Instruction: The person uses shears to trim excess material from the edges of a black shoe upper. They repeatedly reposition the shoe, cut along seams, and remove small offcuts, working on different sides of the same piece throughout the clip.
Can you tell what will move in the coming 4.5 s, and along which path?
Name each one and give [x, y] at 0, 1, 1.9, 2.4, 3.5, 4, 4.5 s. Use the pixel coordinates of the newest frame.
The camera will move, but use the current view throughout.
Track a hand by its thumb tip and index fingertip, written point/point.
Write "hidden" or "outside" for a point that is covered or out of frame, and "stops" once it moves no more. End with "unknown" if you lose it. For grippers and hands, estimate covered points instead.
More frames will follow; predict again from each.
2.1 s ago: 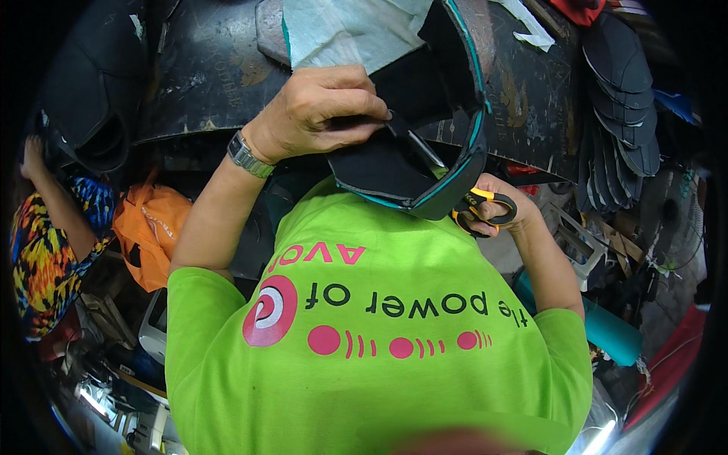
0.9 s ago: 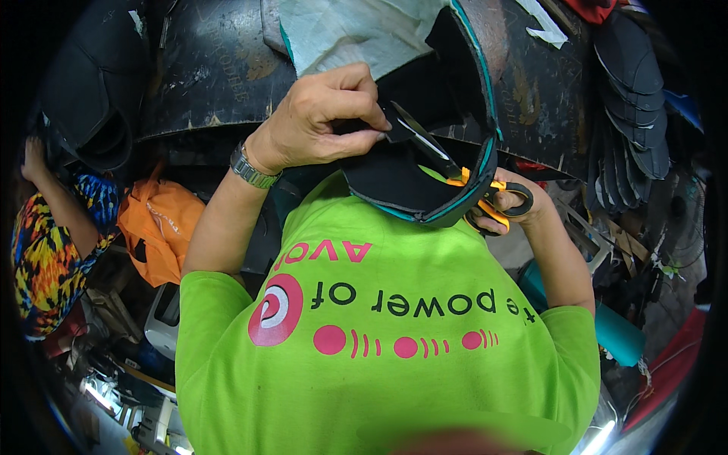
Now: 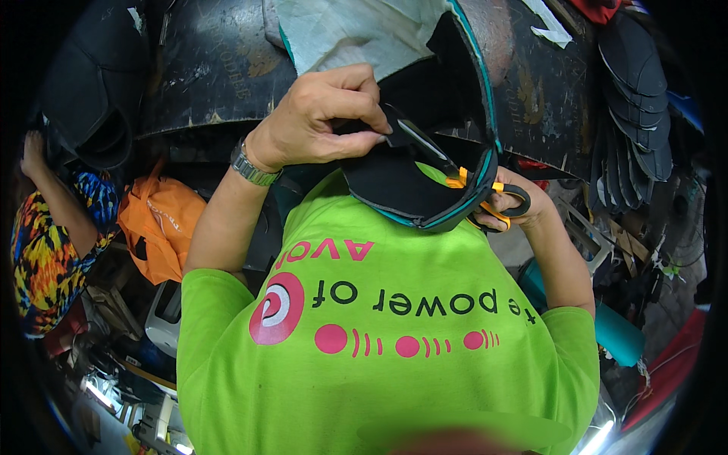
black shoe upper with teal edging: [423, 114] [425, 101] [423, 100] [418, 82] [404, 39] [383, 95] [383, 76]
yellow and black shears: [461, 179] [470, 172] [457, 168] [479, 168] [471, 159] [508, 104] [538, 97]
small black fabric offcut: hidden [391, 122] [387, 139] [363, 71] [390, 55] [426, 79] [434, 35]
left hand: [373, 140]/[382, 128] [370, 121]/[371, 112] [363, 134]/[366, 130] [343, 80]/[355, 67] [376, 65]/[409, 58] [414, 73]/[420, 56] [427, 48]/[413, 45]
right hand: [496, 200]/[469, 204] [508, 196]/[479, 208] [491, 192]/[478, 200] [514, 201]/[476, 191] [464, 211]/[483, 190] [529, 154]/[547, 140] [583, 154]/[590, 123]

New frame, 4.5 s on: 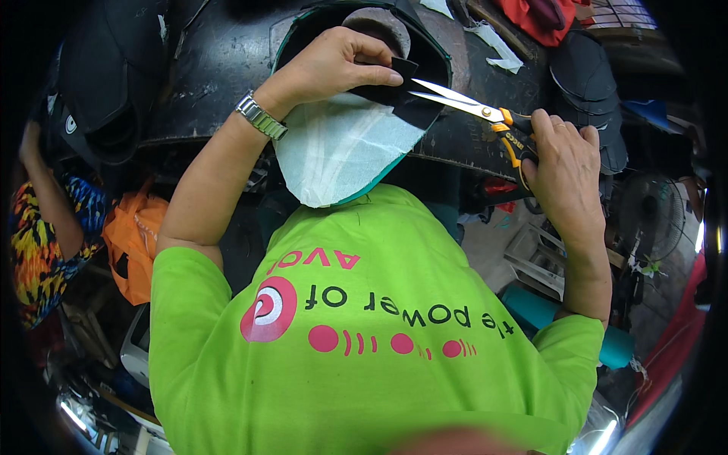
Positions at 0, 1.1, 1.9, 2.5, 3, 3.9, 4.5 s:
black shoe upper with teal edging: [362, 105] [360, 103] [364, 66] [366, 78] [369, 78] [382, 99] [379, 105]
yellow and black shears: [491, 115] [508, 118] [528, 88] [525, 90] [501, 106] [440, 178] [435, 176]
left hand: [398, 80]/[387, 79] [385, 82]/[370, 87] [365, 144]/[390, 92] [292, 70]/[288, 38] [446, 98]/[447, 71] [407, 152]/[422, 104] [399, 144]/[417, 107]
right hand: [535, 158]/[537, 129] [505, 147]/[524, 141] [500, 95]/[508, 102] [497, 96]/[503, 102] [482, 128]/[475, 125] [440, 210]/[424, 210] [433, 205]/[414, 192]

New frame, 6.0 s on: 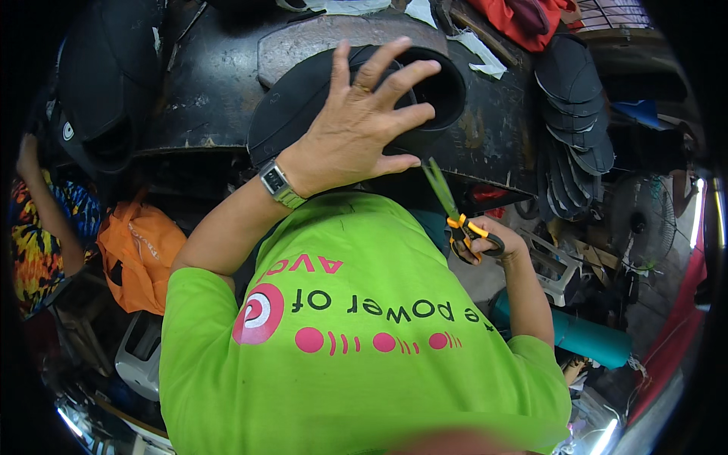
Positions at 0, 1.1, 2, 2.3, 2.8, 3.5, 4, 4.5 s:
black shoe upper with teal edging: [355, 111] [372, 134] [372, 128] stops
yellow and black shears: [456, 221] [428, 221] [424, 213] [424, 213] [435, 213] [440, 202] stops
left hand: [406, 159]/[423, 123] [383, 170]/[402, 144] [384, 161]/[400, 135] [384, 159]/[400, 134] [386, 163]/[403, 137] stops
right hand: [470, 249]/[458, 245] [411, 236]/[401, 209] [400, 225]/[399, 213] [399, 223]/[401, 211] [407, 222]/[410, 206] [408, 210]/[408, 183] [407, 214]/[408, 195] [405, 212]/[407, 196]

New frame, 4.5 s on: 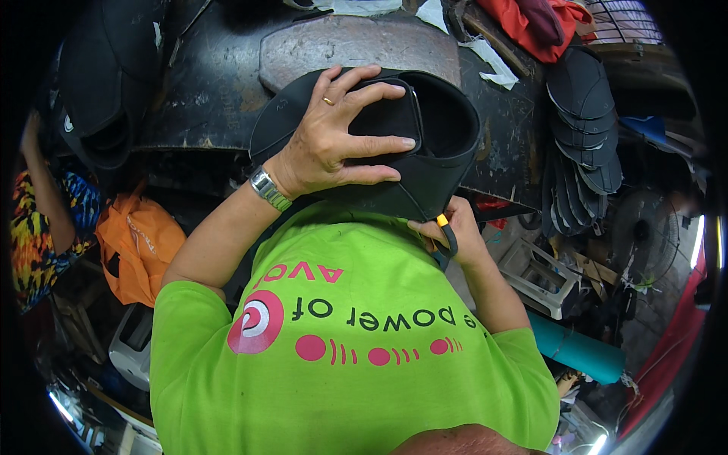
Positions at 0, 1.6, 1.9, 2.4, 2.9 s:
yellow and black shears: [440, 221] [437, 215] [441, 211] [444, 208] [507, 178]
left hand: [387, 177]/[410, 148] [383, 174]/[402, 147] [384, 174]/[402, 148] [386, 170]/[401, 143] [374, 123]/[371, 72]
right hand: [405, 223]/[408, 206] [407, 219]/[403, 204] [415, 213]/[411, 200] [414, 209]/[414, 197] [505, 209]/[527, 206]

